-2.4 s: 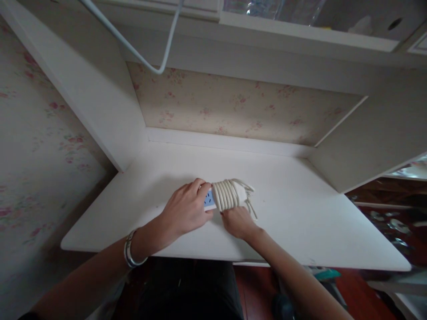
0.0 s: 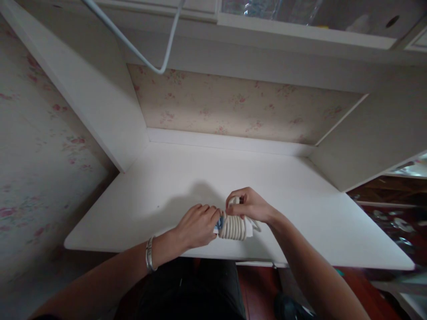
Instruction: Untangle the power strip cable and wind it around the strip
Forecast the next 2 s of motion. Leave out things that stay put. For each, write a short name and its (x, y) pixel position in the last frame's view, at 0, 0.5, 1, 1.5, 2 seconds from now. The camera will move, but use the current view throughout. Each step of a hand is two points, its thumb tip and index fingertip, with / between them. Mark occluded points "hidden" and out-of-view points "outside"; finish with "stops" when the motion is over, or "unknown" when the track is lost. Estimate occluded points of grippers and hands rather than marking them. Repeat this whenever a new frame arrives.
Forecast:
white power strip with cable: (230, 227) (236, 231) (243, 229) (236, 205) (237, 196)
left hand: (215, 229)/(218, 216) (223, 237)/(224, 220) (239, 251)/(235, 209) (236, 223)/(224, 196) (233, 211)/(226, 191)
right hand: (226, 212)/(227, 212) (226, 206)/(225, 202) (235, 215)/(228, 205) (229, 216)/(222, 207) (234, 203)/(226, 200)

